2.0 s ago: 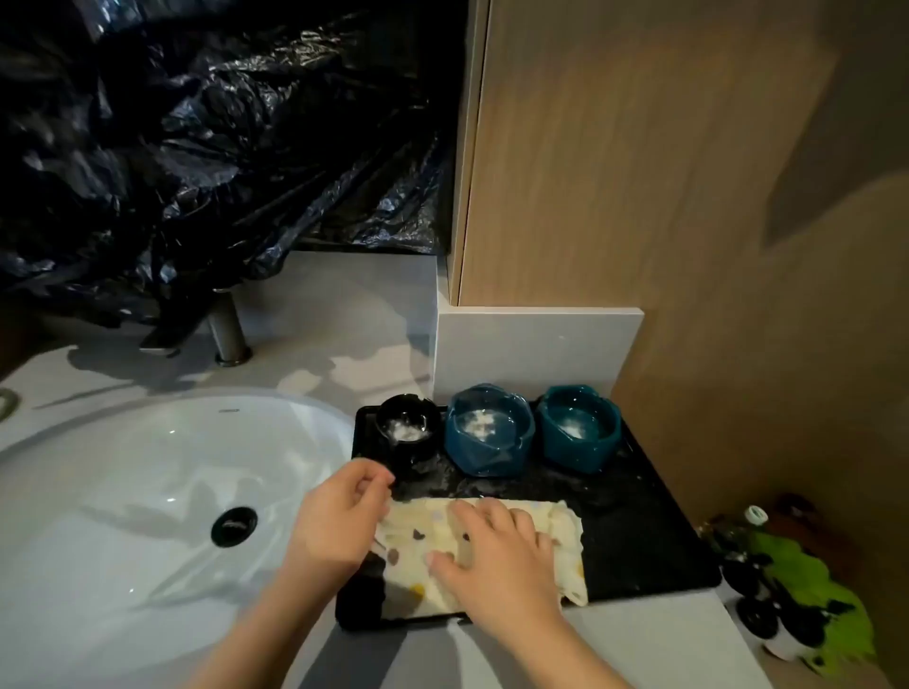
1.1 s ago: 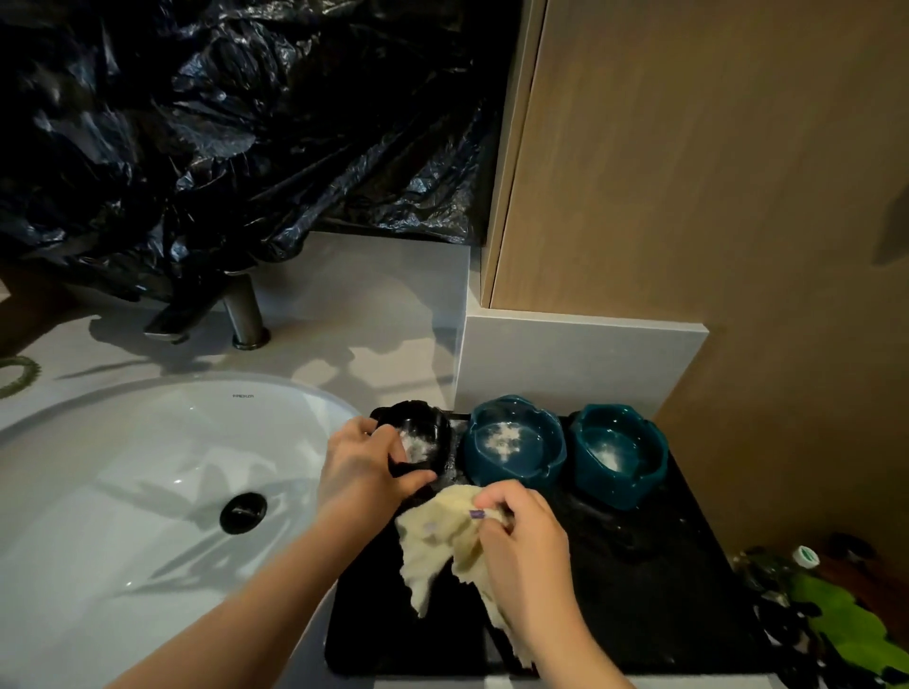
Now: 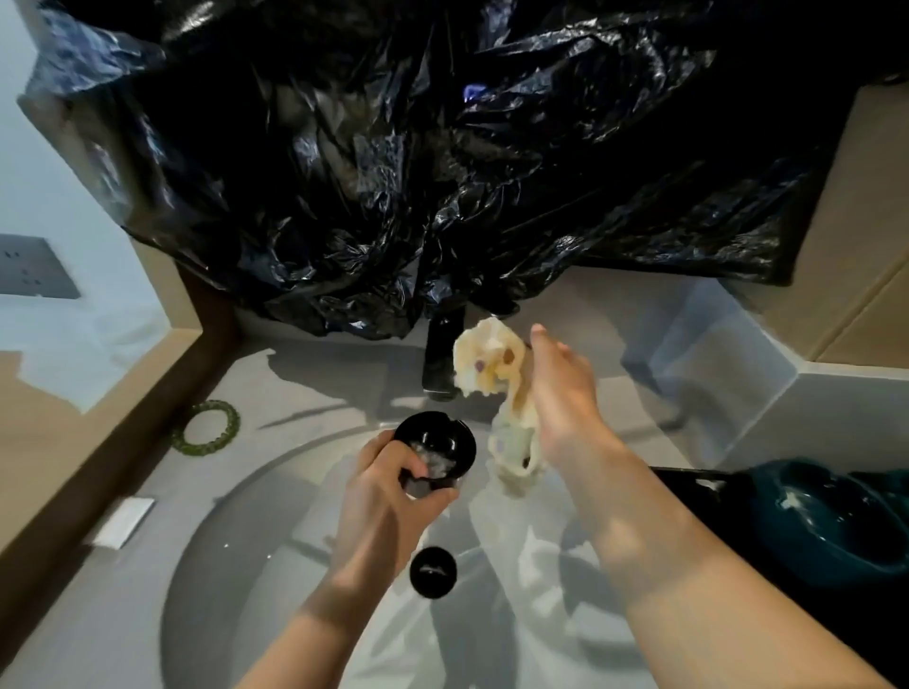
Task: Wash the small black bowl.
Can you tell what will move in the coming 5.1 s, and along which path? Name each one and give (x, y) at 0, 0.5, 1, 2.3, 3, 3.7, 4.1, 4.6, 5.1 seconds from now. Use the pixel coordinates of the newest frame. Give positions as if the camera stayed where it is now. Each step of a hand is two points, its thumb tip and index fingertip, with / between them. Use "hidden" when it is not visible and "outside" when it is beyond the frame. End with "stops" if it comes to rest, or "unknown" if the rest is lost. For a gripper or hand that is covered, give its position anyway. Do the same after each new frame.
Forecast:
small black bowl: (435, 450) (419, 465) (431, 460) (416, 492) (421, 489) (439, 495) (428, 493) (433, 498) (429, 482)
cream spotted cloth: (500, 391) (484, 367) (490, 373) (442, 576) (446, 552) (442, 563) (441, 561) (447, 567) (453, 501)
left hand: (451, 493)/(424, 480) (438, 503)/(411, 493) (447, 501)/(421, 488) (407, 473)/(407, 497) (429, 474)/(418, 465) (431, 460)/(427, 465) (423, 456)/(419, 466) (432, 462)/(430, 477) (433, 459)/(427, 465)
right hand: (531, 334)/(515, 358) (493, 295)/(502, 318) (510, 289)/(506, 322) (424, 507)/(422, 520) (428, 512)/(419, 515) (441, 517)/(431, 521) (436, 507)/(429, 523) (446, 501)/(440, 510) (448, 483)/(446, 502)

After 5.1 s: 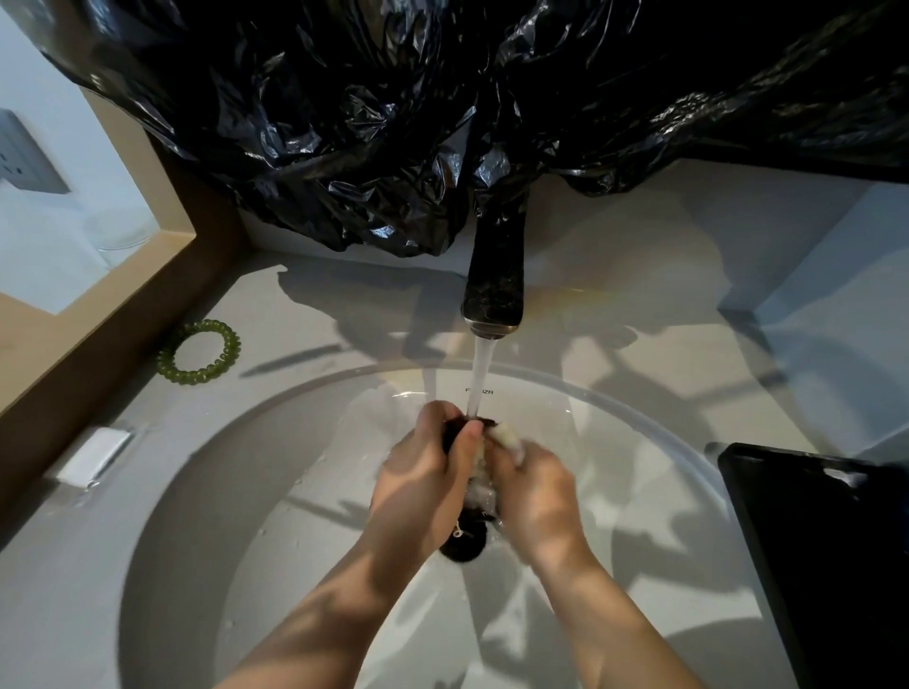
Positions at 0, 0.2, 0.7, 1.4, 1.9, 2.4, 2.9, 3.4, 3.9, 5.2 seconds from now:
small black bowl: (464, 440) (473, 448) (472, 450) (465, 474) (441, 483) (452, 492) (451, 467) (432, 452) (441, 463) (411, 436)
cream spotted cloth: (491, 462) (465, 524) (470, 531) (473, 522) (471, 492) (477, 474) (494, 431) (473, 435) (466, 443) (460, 464)
left hand: (471, 413)/(463, 418) (465, 416)/(468, 424) (479, 420)/(472, 429) (489, 435)/(460, 408) (452, 440)/(475, 465) (464, 430)/(492, 455) (447, 411)/(475, 429) (434, 406)/(483, 437) (442, 417)/(483, 444) (441, 397)/(431, 440)
right hand: (487, 441)/(483, 463) (469, 474)/(464, 494) (479, 496)/(465, 497) (487, 458)/(471, 469) (469, 492)/(458, 466) (471, 458)/(459, 429) (479, 430)/(492, 417) (429, 494)/(420, 416) (446, 464)/(439, 412) (478, 437)/(457, 414)

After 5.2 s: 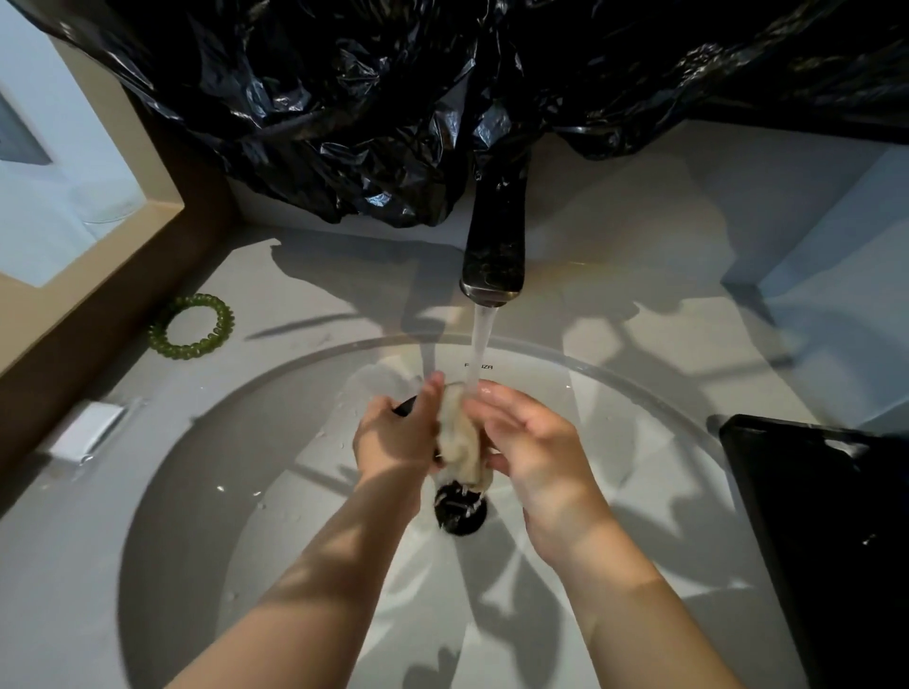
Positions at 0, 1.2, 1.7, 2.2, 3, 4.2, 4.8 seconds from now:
small black bowl: (409, 412) (432, 416) (426, 391) (475, 417) (453, 399) (461, 436) (447, 429)
cream spotted cloth: (459, 438) (471, 388) (450, 430) (489, 457) (459, 446) (496, 450) (478, 451)
left hand: (439, 372)/(429, 415) (428, 377)/(469, 390) (411, 363)/(432, 371) (449, 377)/(481, 385) (432, 377)/(471, 382) (490, 370)/(474, 405) (442, 374)/(454, 387)
right hand: (477, 411)/(455, 388) (434, 396)/(439, 354) (435, 406)/(449, 358) (482, 367)/(468, 362) (464, 398)/(465, 365) (533, 384)/(490, 397) (455, 407)/(449, 407)

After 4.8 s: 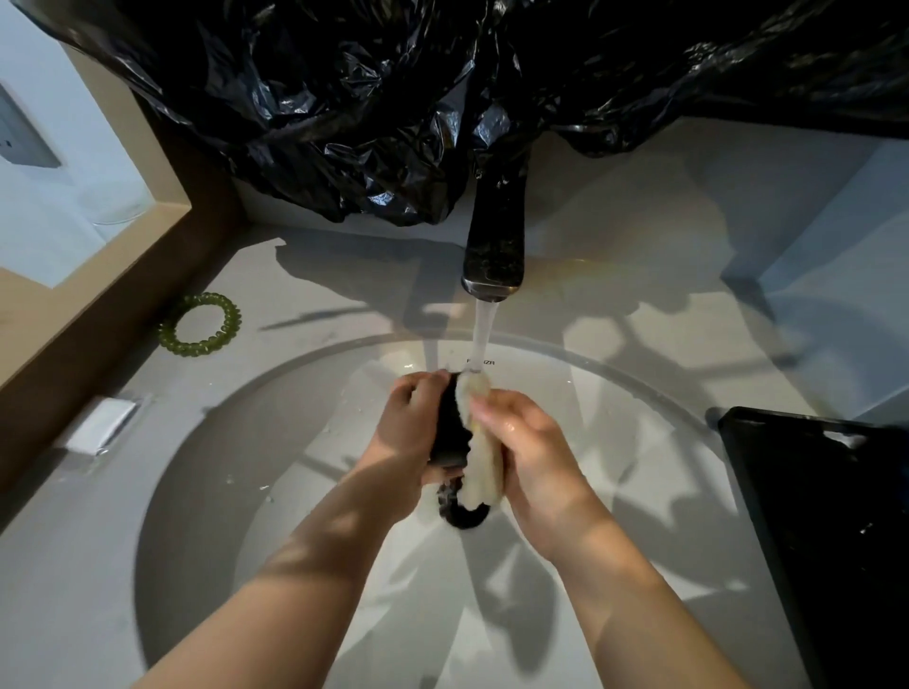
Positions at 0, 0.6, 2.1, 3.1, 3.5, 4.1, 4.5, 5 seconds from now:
small black bowl: (450, 423) (441, 421) (467, 448) (478, 449) (448, 448) (458, 449) (461, 423) (449, 427)
cream spotted cloth: (480, 443) (490, 421) (482, 498) (496, 407) (474, 415) (484, 415) (501, 416) (480, 456)
left hand: (444, 370)/(456, 382) (439, 375)/(479, 404) (469, 376)/(479, 409) (480, 366)/(486, 400) (465, 384)/(486, 413) (461, 366)/(488, 400) (464, 374)/(490, 373) (444, 368)/(462, 393)
right hand: (457, 400)/(452, 402) (442, 434)/(440, 396) (487, 439)/(477, 425) (504, 407)/(498, 402) (485, 418)/(472, 400) (487, 413)/(481, 407) (489, 428)/(489, 403) (455, 455)/(455, 428)

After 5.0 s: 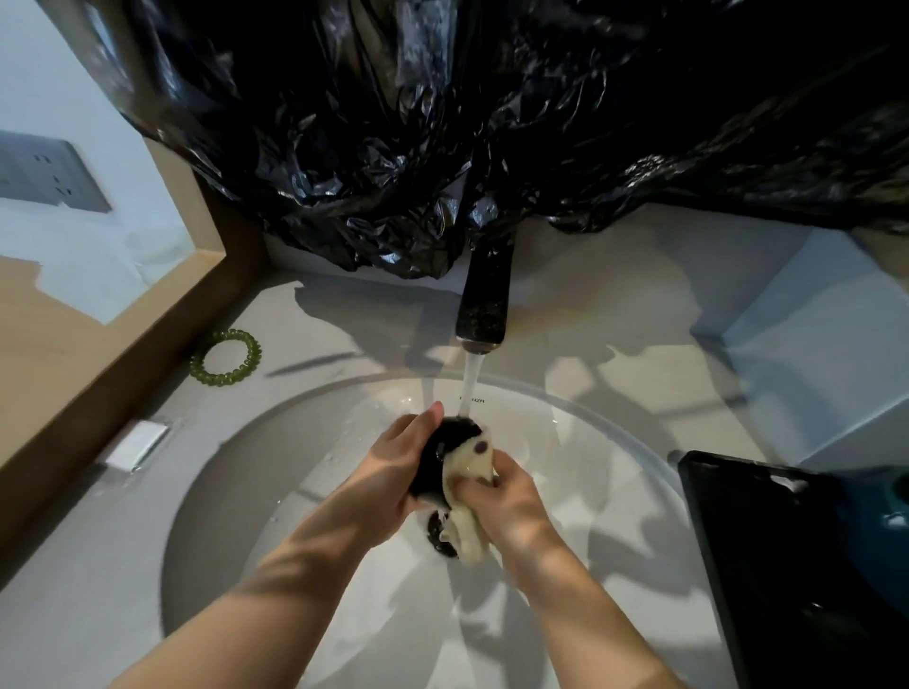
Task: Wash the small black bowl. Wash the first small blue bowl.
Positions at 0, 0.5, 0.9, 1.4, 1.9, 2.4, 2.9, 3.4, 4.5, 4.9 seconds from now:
small black bowl: (440, 457) (452, 442) (458, 453) (462, 458) (451, 469) (428, 523) (461, 558) (655, 562) (819, 642) (819, 642)
cream spotted cloth: (467, 486) (480, 414) (489, 426) (498, 430) (515, 556) (533, 612) (594, 642) (795, 671) outside outside
small blue faceted bowl: (878, 533) (878, 533) (878, 533) (878, 533) (878, 533) (878, 533) (878, 533) (878, 533) (877, 526) (888, 470)
left hand: (438, 404)/(454, 427) (464, 377)/(470, 407) (452, 396)/(473, 428) (477, 402)/(482, 424) (494, 436)/(467, 427) (429, 569)/(454, 514) (511, 562)/(496, 522) (663, 500)/(676, 525) (904, 523)/(845, 526) outside
right hand: (445, 484)/(446, 459) (472, 408)/(480, 381) (487, 403)/(482, 427) (481, 461)/(461, 455) (504, 484)/(508, 481) (532, 538)/(533, 557) (573, 552)/(600, 574) (747, 554)/(761, 567) outside outside

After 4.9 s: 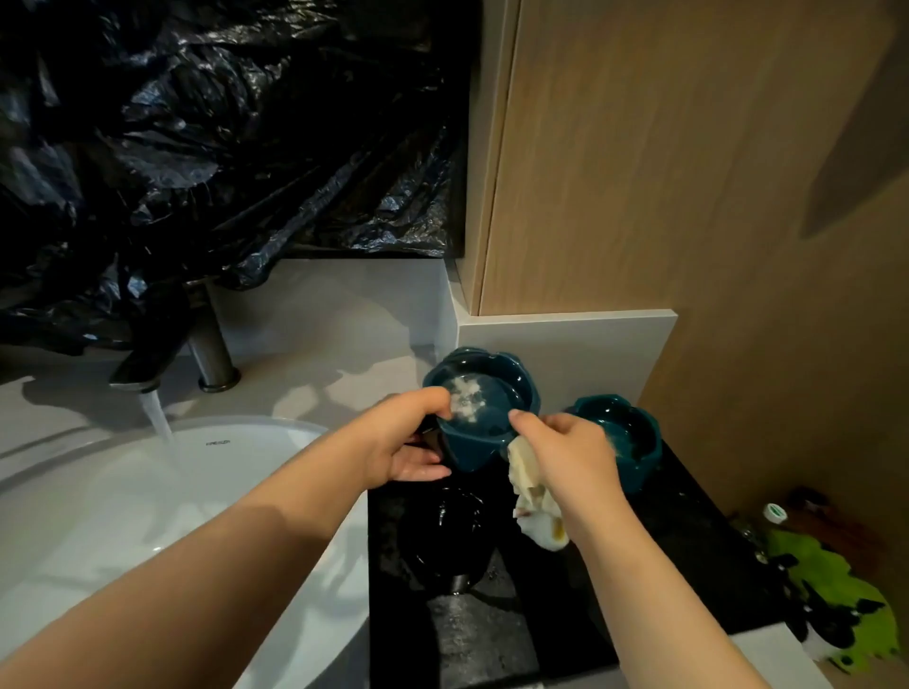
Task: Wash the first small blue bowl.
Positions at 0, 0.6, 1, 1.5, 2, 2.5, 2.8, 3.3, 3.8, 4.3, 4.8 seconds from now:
cream spotted cloth: (535, 497) (267, 506) (228, 524) (258, 538) (271, 519) (201, 512) (224, 511) (224, 537) (261, 466) (223, 526) (220, 506)
small blue faceted bowl: (480, 406) (229, 433) (190, 471) (219, 524) (221, 529) (212, 541) (212, 534) (201, 527) (198, 528) (203, 513) (200, 529)
left hand: (451, 417)/(453, 416) (187, 435)/(200, 432) (146, 476)/(156, 473) (166, 515)/(183, 522) (175, 539)/(197, 527) (175, 527)/(171, 524) (176, 523)/(169, 520) (170, 512)/(159, 502) (164, 512)/(146, 511) (157, 509)/(162, 510) (167, 515)/(159, 513)
right hand: (511, 406)/(512, 436) (230, 425)/(258, 462) (218, 453)/(216, 482) (265, 479)/(269, 493) (275, 498)/(274, 493) (227, 478)/(217, 461) (210, 516)/(244, 482) (217, 492)/(252, 480) (247, 449)/(251, 459) (239, 472)/(226, 480) (215, 499)/(209, 514)

